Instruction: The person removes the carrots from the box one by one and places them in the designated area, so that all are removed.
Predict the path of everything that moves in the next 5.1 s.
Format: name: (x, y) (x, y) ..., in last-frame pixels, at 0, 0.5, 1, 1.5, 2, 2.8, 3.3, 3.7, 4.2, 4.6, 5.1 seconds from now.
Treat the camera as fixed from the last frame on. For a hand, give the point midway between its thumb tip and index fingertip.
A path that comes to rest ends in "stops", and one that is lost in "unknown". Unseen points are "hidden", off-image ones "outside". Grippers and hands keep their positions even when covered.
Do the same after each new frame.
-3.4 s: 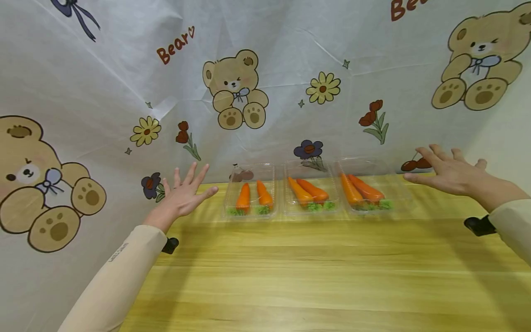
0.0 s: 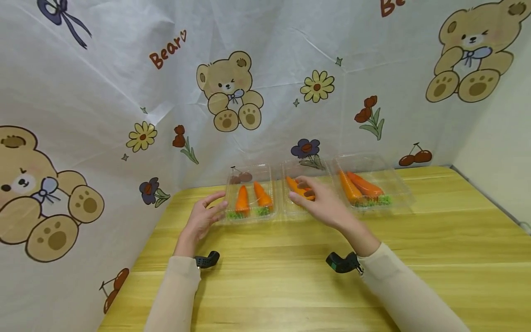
clear plastic clamshell box: (250, 194) (248, 196) (244, 200) (240, 203) (239, 204) (237, 207) (234, 212) (230, 217) (230, 221) (227, 224) (223, 224)
orange carrot with green leaves: (262, 196) (258, 197) (253, 199) (247, 201) (245, 201) (243, 203) (240, 207) (235, 212) (234, 216) (231, 218) (227, 221)
orange carrot with green leaves: (242, 200) (239, 203) (234, 208) (229, 211) (228, 211) (227, 215) (226, 221) (224, 229) (225, 233) (225, 237) (224, 240)
left hand: (228, 198) (227, 202) (225, 207) (221, 211) (221, 211) (217, 210) (207, 212) (193, 215) (192, 221) (188, 231) (185, 241)
right hand: (295, 187) (283, 195) (269, 211) (259, 226) (257, 226) (255, 226) (258, 229) (261, 231) (265, 229) (266, 228) (265, 223)

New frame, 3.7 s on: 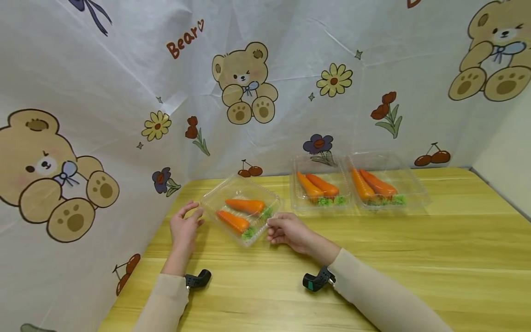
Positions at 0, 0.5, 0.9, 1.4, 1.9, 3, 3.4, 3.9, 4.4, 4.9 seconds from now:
orange carrot with green leaves: (246, 206) (244, 209) (242, 211) (238, 213) stops
orange carrot with green leaves: (234, 221) (235, 226) stops
left hand: (203, 207) (203, 212) (199, 222) (196, 232) (196, 233) (199, 238) (199, 238) (200, 238) (199, 238) (198, 234)
right hand: (271, 225) (275, 224) (276, 222) (275, 217) (278, 222) (270, 241) (270, 239) (270, 237) (270, 235) (270, 230)

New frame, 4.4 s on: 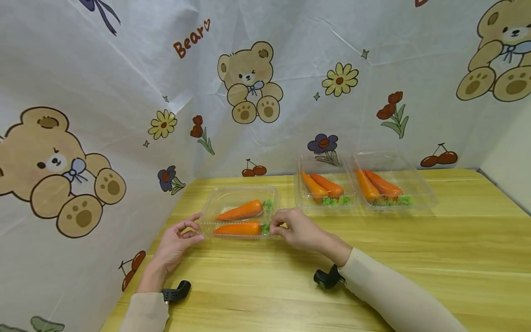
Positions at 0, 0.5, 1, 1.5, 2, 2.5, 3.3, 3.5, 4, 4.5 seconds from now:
clear plastic clamshell box: (240, 214) (239, 213) (238, 212) (238, 208) (239, 204) (240, 203) stops
right hand: (274, 234) (275, 230) (272, 213) (270, 188) (271, 167) (275, 160) (278, 171) (277, 175) (274, 179) (252, 187)

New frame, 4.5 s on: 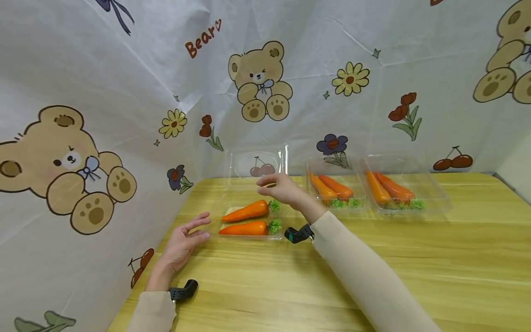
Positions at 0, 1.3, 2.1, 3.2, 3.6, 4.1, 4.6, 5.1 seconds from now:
orange carrot with green leaves: (248, 211) (248, 211) (247, 214) (250, 191) (265, 190) (280, 206) (298, 213) (332, 207)
right hand: (261, 188) (255, 208) (255, 213) (257, 192) (272, 193) (288, 209) (307, 216) (340, 211)

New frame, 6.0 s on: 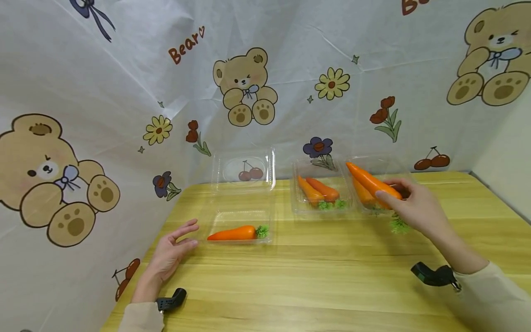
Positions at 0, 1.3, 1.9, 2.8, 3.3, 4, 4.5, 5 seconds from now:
orange carrot with green leaves: (374, 185) (434, 188) (435, 199) (435, 202) stops
right hand: (384, 189) (452, 193) (450, 203) (452, 204) (453, 200) (438, 182) (399, 174) (361, 182)

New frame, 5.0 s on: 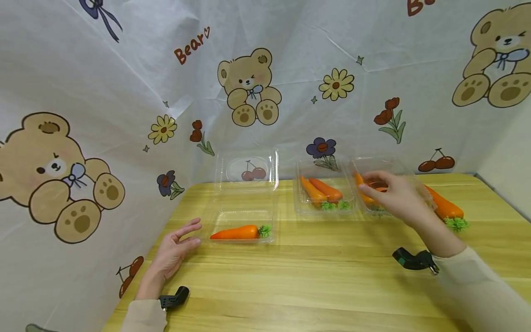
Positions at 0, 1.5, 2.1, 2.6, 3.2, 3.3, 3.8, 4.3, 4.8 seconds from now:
right hand: (364, 183) (292, 210) (269, 218) (257, 221) (246, 222) (245, 221) (242, 227) (246, 234) (246, 231)

